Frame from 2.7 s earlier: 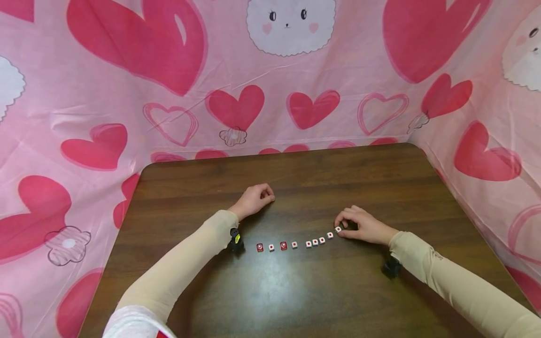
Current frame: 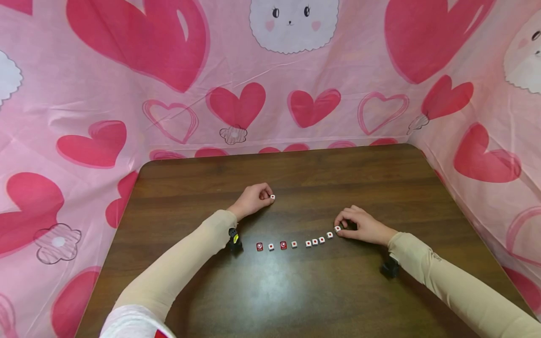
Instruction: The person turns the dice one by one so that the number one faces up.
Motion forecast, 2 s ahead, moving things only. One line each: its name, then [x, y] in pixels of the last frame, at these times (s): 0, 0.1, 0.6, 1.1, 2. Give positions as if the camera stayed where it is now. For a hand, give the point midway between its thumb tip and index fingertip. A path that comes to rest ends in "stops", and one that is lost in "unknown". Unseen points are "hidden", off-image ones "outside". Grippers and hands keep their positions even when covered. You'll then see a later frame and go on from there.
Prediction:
small white die: [272, 197] [272, 197] [269, 203] [264, 213] [252, 230]
left hand: [272, 200] [272, 200] [268, 207] [263, 216] [252, 235]

